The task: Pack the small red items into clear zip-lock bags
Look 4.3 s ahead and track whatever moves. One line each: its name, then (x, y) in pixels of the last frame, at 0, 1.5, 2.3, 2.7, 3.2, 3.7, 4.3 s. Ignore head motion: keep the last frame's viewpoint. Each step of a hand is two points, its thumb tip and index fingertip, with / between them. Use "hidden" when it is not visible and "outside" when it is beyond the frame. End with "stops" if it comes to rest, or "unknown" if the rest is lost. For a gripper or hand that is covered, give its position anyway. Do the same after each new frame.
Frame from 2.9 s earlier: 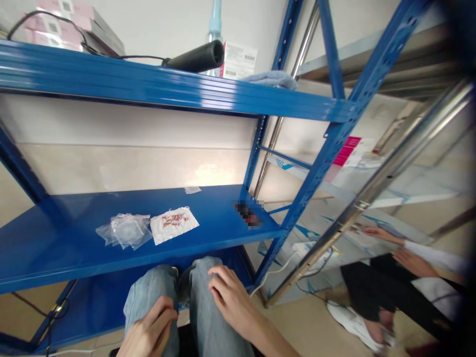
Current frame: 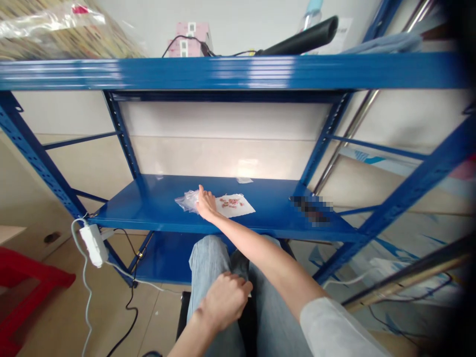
small clear zip-lock bag: (194, 201) (249, 273) (251, 274) (249, 271) (255, 279) (253, 282) (246, 275)
left hand: (244, 293)/(245, 295) (263, 280)/(251, 266) (261, 280)/(250, 250) (257, 275)/(249, 274) (263, 280)/(255, 282) (264, 285)/(265, 276) (257, 276)/(258, 280)
right hand: (199, 201)/(200, 185) (259, 272)/(254, 270) (261, 273)/(256, 275) (262, 274)/(254, 268) (260, 275)/(262, 280) (261, 276)/(256, 281) (261, 276)/(254, 278)

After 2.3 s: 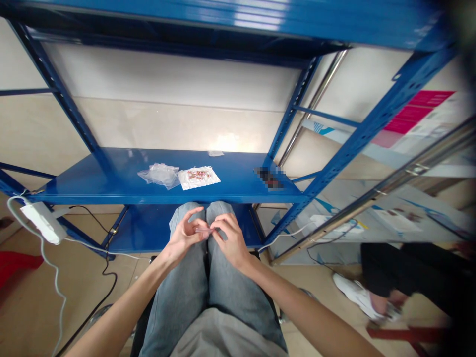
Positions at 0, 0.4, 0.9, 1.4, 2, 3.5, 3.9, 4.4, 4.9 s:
left hand: (209, 233)/(206, 211) (208, 230)/(202, 231) (212, 233)/(207, 236) (213, 236)/(217, 230) (209, 231)/(211, 235) (209, 240)/(218, 229) (204, 240)/(216, 231) (209, 249)/(220, 241) (206, 249)/(217, 240)
right hand: (213, 229)/(208, 230) (213, 229)/(206, 225) (213, 230)/(212, 233) (213, 231)/(207, 235) (212, 230)/(205, 233) (212, 238)/(204, 239) (211, 245)/(201, 247) (203, 258)/(195, 256) unknown

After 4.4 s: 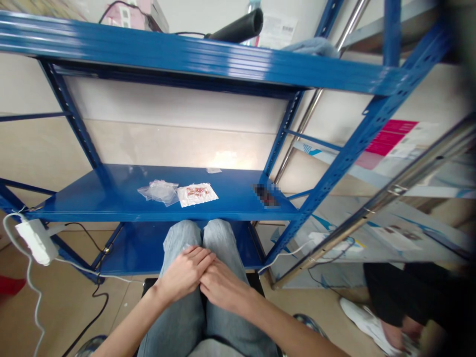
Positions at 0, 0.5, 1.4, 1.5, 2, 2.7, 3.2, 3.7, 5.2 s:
small clear zip-lock bag: hidden hidden hidden hidden hidden (176, 229) (197, 190) (190, 201) (199, 211)
small red item: hidden hidden hidden hidden hidden (203, 191) (207, 187) (192, 191) hidden
left hand: (206, 270)/(217, 261) (203, 270)/(214, 260) (182, 235)/(186, 234) (184, 236)/(188, 236) (177, 234)/(180, 234) (181, 223)/(184, 220) (199, 185)/(201, 182) (204, 202)/(201, 205) (207, 201)/(209, 199)

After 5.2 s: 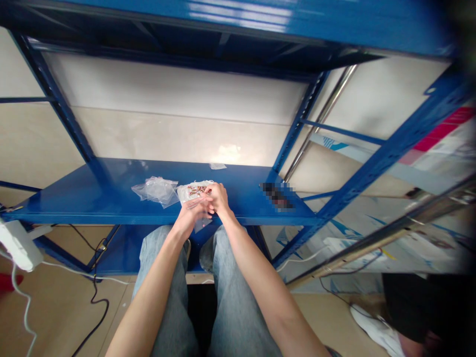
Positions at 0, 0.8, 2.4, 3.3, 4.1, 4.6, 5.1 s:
small red item: hidden hidden (202, 191) (198, 201) hidden hidden hidden
small red item: hidden hidden hidden hidden (203, 189) (204, 187) (204, 201)
left hand: (210, 204)/(213, 201) (211, 208)/(212, 210) (217, 212)/(216, 214) (213, 210)/(213, 208) (214, 208)/(216, 206) (212, 207)/(211, 210) (215, 210)/(215, 213)
right hand: (204, 193)/(204, 196) (202, 195)/(200, 196) (204, 192)/(202, 195) (199, 202)/(199, 202) (204, 188)/(205, 190) (205, 185)/(206, 186) (204, 201)/(204, 201)

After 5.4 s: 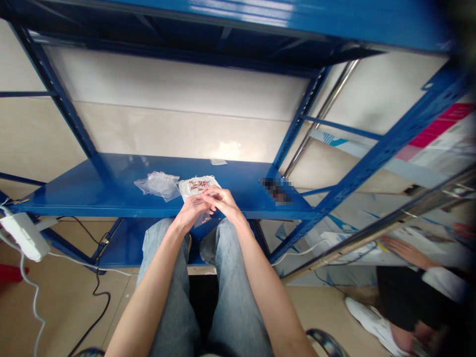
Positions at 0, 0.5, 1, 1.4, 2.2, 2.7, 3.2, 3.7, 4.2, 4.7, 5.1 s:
small clear zip-lock bag: (201, 212) (214, 201) (215, 203) (218, 204) (215, 207) (213, 209) (215, 215) (217, 212) (215, 208) (214, 213) (216, 214)
left hand: (215, 202)/(215, 202) (220, 215)/(220, 200) (211, 193)/(220, 199) (211, 194)/(212, 202) (206, 195)/(209, 200) (210, 195)/(211, 201) (213, 195)/(212, 205) (214, 197)/(215, 200) (208, 195)/(210, 204) (214, 198)/(211, 203) (213, 200)/(210, 210)
right hand: (205, 196)/(203, 198) (223, 184)/(225, 183) (225, 188)/(224, 197) (226, 191)/(225, 199) (221, 194)/(223, 203) (216, 193)/(217, 200) (212, 197)/(215, 203) (218, 193)/(222, 202) (216, 194)/(220, 202) (214, 197)/(220, 205) (219, 198)/(225, 206)

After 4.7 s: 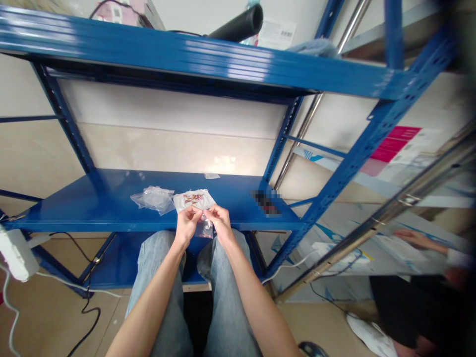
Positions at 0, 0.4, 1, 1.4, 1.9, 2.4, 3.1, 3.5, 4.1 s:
small clear zip-lock bag: (205, 225) (206, 225) (232, 205) stops
small clear zip-lock bag: hidden hidden hidden (157, 202) (165, 211) (183, 260) (189, 270) (192, 275) (190, 282)
left hand: (205, 210)/(202, 215) (204, 212)/(202, 222) (196, 255)/(195, 265) (195, 259)/(194, 264) (171, 232)/(169, 247) unknown
right hand: (205, 210)/(211, 217) (209, 210)/(216, 218) (230, 192)/(235, 192) (178, 208)/(173, 198) (174, 219)/(170, 222) (190, 268)/(185, 272) (201, 286)/(186, 283) (203, 282)/(188, 277) (197, 290)/(184, 288)

